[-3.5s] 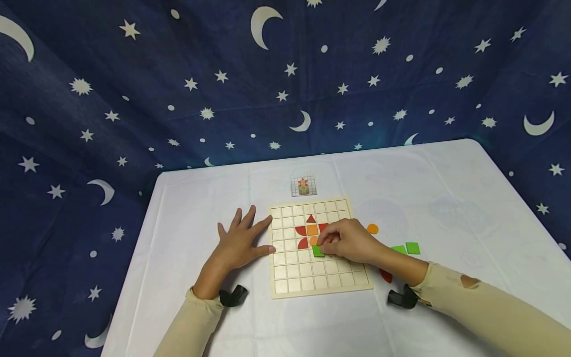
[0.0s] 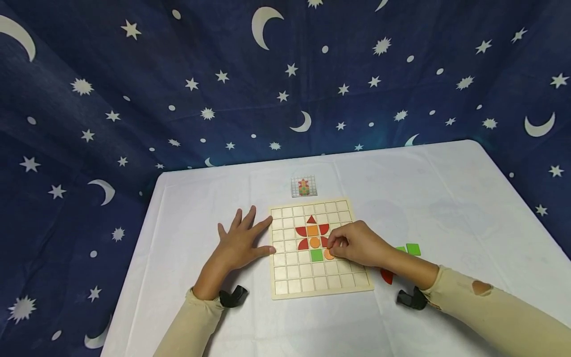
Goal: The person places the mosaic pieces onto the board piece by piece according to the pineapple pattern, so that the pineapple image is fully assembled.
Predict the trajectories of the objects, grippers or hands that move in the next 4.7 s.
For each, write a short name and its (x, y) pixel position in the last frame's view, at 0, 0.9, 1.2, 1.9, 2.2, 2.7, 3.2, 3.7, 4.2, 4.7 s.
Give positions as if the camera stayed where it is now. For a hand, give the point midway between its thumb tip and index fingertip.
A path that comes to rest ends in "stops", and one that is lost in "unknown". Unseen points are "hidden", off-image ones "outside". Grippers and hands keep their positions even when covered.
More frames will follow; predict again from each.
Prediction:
orange circle tile: (365, 234) (365, 234) (365, 234) (341, 234) (315, 248) (304, 257) stops
right hand: (332, 254) (364, 227) (368, 237) (343, 236) (318, 249) (304, 257) (306, 259) (329, 248) (379, 251) (387, 252)

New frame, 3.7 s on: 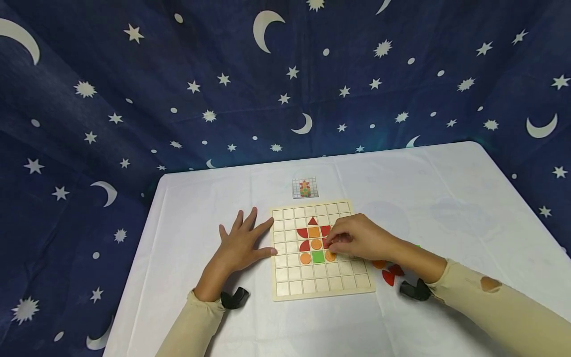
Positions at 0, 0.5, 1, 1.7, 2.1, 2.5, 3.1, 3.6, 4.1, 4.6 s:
orange circle tile: (379, 264) (379, 264) (379, 264) (377, 262) (377, 261) (371, 247) (337, 251) (322, 266) stops
right hand: (331, 250) (380, 253) (388, 254) (380, 265) (378, 265) (373, 251) (338, 255) (324, 273) stops

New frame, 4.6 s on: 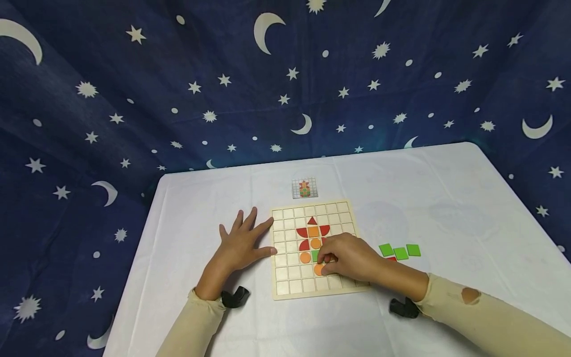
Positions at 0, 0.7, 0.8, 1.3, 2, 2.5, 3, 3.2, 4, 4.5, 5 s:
green square tile: (386, 250) (386, 250) (386, 250) (386, 249) (388, 251) (361, 256) (333, 267) stops
right hand: (323, 274) (352, 249) (361, 245) (389, 252) (390, 255) (365, 257) (338, 268) (336, 269) (342, 269) (387, 248) (404, 254)

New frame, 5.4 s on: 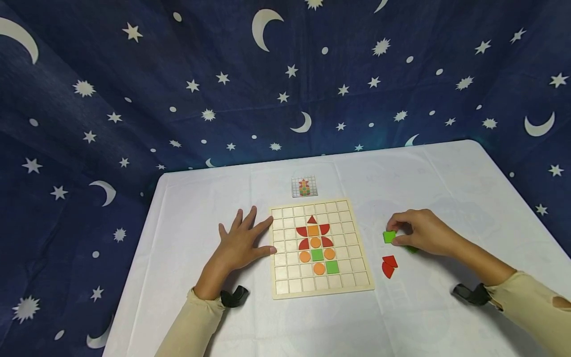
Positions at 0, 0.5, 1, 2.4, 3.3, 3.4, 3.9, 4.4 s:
green square tile: (390, 237) (344, 246) (308, 270) stops
green square tile: (412, 249) (412, 249) (412, 249) hidden (414, 246) (414, 246) (409, 243) (376, 248)
right hand: (393, 240) (347, 247) (314, 271) (375, 247) (418, 251) (418, 250) (415, 245) (383, 249)

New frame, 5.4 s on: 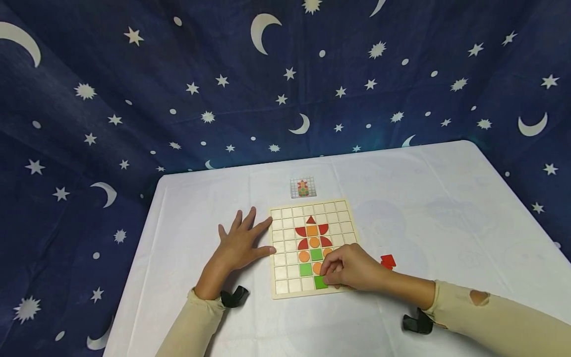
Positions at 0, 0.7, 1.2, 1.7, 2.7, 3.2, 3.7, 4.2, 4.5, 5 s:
red quarter-circle tile: (389, 260) (389, 260) (389, 260) (389, 260) (385, 248) (367, 248) (335, 278) stops
right hand: (326, 284) (326, 286) (336, 272) (382, 258) (390, 253) (366, 251) (340, 279) (339, 281) (343, 283) (344, 283)

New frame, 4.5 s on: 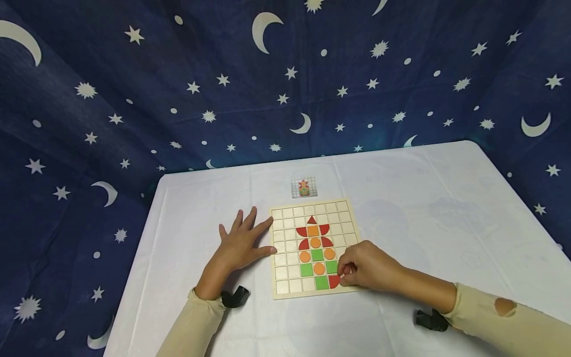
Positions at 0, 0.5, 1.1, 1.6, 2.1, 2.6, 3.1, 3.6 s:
red quarter-circle tile: (387, 270) (387, 270) (387, 270) (381, 256) (364, 231) (317, 261) (307, 283) hidden
right hand: (344, 284) (345, 284) (370, 270) (381, 262) (361, 243) (316, 268) (310, 286) unknown

